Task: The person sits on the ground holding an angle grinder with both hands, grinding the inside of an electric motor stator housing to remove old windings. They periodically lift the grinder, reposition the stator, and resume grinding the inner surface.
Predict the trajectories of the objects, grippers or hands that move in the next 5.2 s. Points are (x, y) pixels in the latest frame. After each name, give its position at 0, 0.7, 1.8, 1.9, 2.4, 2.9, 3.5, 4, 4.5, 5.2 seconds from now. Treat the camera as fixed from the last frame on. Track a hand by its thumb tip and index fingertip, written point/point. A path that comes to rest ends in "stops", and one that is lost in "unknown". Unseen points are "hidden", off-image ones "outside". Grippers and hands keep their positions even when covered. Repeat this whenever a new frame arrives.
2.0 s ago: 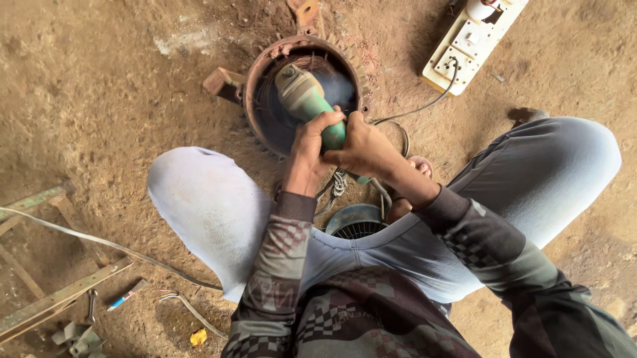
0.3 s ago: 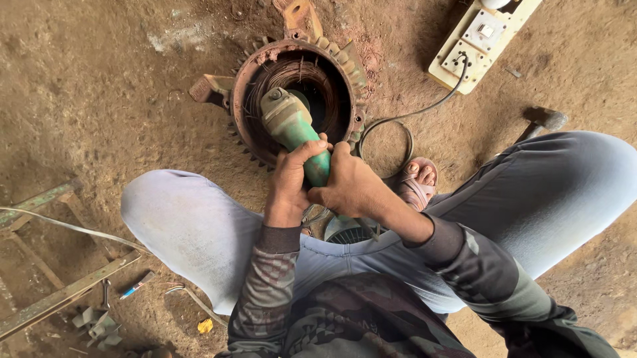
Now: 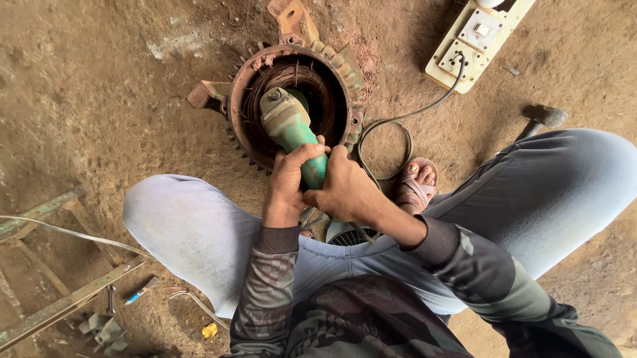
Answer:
green angle grinder: (295, 134) (292, 132) (290, 127) (291, 128) (293, 125) (292, 126) (293, 125) (294, 123) (296, 122) (308, 115)
left hand: (317, 147)/(318, 137) (310, 148)/(309, 133) (309, 142)/(310, 132) (309, 142)/(311, 132) (311, 140)/(314, 133) (312, 142)/(315, 133) (313, 141)/(313, 130) (314, 138)/(318, 131) (315, 136)/(319, 129) (327, 126)/(334, 126)
right hand: (309, 196)/(340, 163) (300, 196)/(334, 161) (299, 188)/(333, 160) (299, 187)/(334, 160) (300, 186)/(334, 161) (299, 187)/(335, 161) (300, 189)/(335, 161) (303, 186)/(336, 154) (300, 183)/(336, 151) (317, 172)/(347, 145)

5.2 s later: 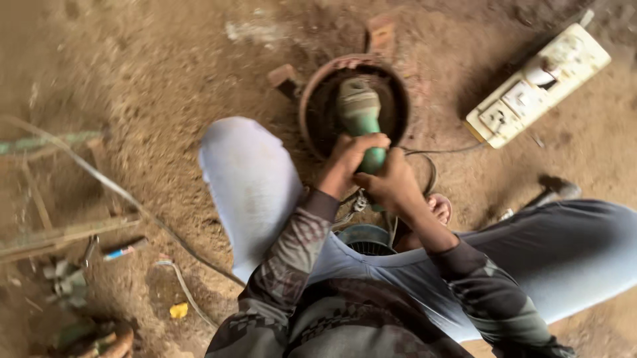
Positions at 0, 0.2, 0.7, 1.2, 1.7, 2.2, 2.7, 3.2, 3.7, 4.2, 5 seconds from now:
green angle grinder: (364, 125) (370, 124) (379, 124) (381, 128) (378, 127) (378, 125) (377, 124) (380, 123) (380, 122) (378, 124) (433, 139)
left hand: (381, 139)/(384, 141) (387, 136)/(389, 140) (399, 138)/(401, 135) (401, 141)/(402, 140) (399, 142)/(401, 140) (399, 141)/(402, 138) (399, 141)/(401, 138) (401, 139)/(403, 138) (400, 138)/(402, 137) (400, 131)/(404, 132) (403, 132)/(437, 124)
right hand: (357, 177)/(388, 163) (365, 175)/(389, 160) (377, 176)/(387, 156) (377, 181)/(389, 155) (373, 179)/(382, 162) (372, 177)/(382, 163) (370, 177)/(378, 166) (374, 176)/(384, 163) (374, 175)/(387, 158) (379, 175)/(384, 158) (413, 214)/(425, 172)

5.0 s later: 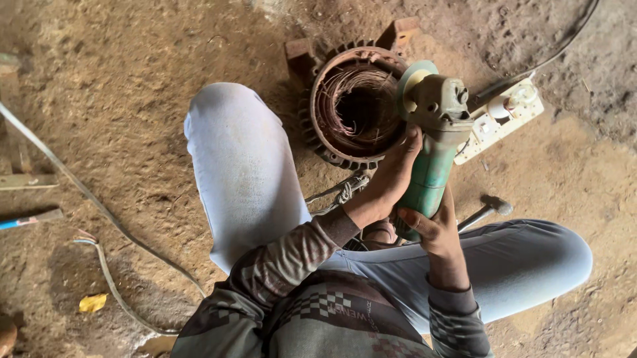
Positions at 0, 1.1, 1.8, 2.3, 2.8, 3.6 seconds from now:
green angle grinder: (434, 144) (481, 160) (493, 162) (502, 147) (582, 156) (566, 190)
left hand: (414, 132)/(434, 132) (442, 200)/(435, 173) (441, 201)/(431, 170) (432, 180)/(415, 149) (514, 181)/(500, 141) (520, 199)/(527, 168)
right hand: (405, 211)/(417, 174) (460, 183)/(460, 162) (473, 141)/(471, 119) (463, 133)/(464, 127) (446, 196)/(488, 160) (503, 168)/(497, 174)

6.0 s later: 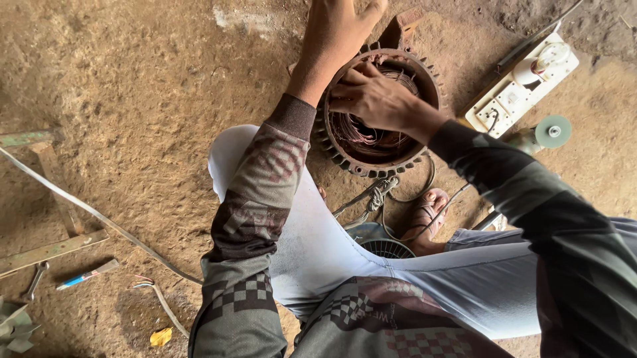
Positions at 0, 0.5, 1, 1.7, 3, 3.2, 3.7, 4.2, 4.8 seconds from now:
rusty motor stator housing with copper windings: (381, 111) (381, 111) (381, 111) (380, 111) (356, 79) (359, 75) (366, 90) (370, 105) (365, 99)
right hand: (353, 108)/(328, 110) (365, 130)/(341, 136) (362, 130)/(334, 130) (432, 132)/(445, 114) (393, 50)/(403, 28) (398, 56)/(414, 36) (402, 47)/(404, 28) (406, 39)/(399, 35) (423, 47)/(412, 45)

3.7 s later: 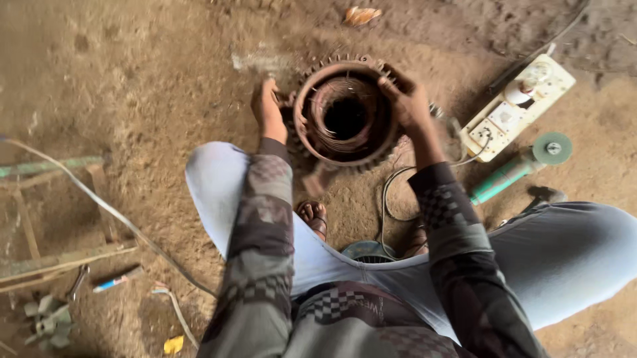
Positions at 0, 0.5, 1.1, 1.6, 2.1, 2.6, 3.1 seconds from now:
rusty motor stator housing with copper windings: (346, 113) (355, 127) (349, 121) stops
left hand: (268, 72)/(272, 87) (272, 92)/(273, 96) (272, 54)/(280, 70) (270, 57)/(278, 69) (270, 60)/(277, 71) stops
right hand: (379, 76)/(383, 60) (385, 69)/(382, 67) (399, 75)/(392, 74) (393, 76)/(393, 76) (393, 78)/(392, 80) stops

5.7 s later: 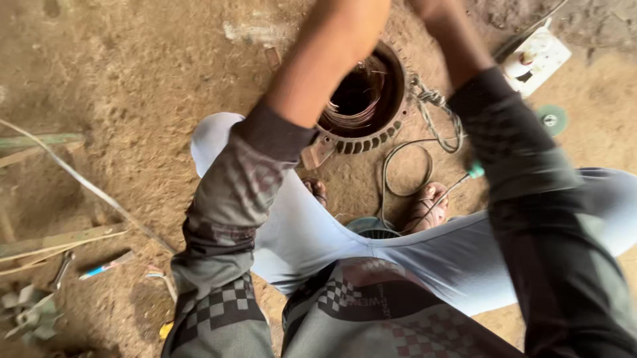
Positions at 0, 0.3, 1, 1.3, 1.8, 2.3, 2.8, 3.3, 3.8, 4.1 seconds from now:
green angle grinder: (518, 142) (518, 142) (518, 142) (518, 142) (518, 142) (518, 142) (518, 142) (507, 145) (512, 148) (496, 139)

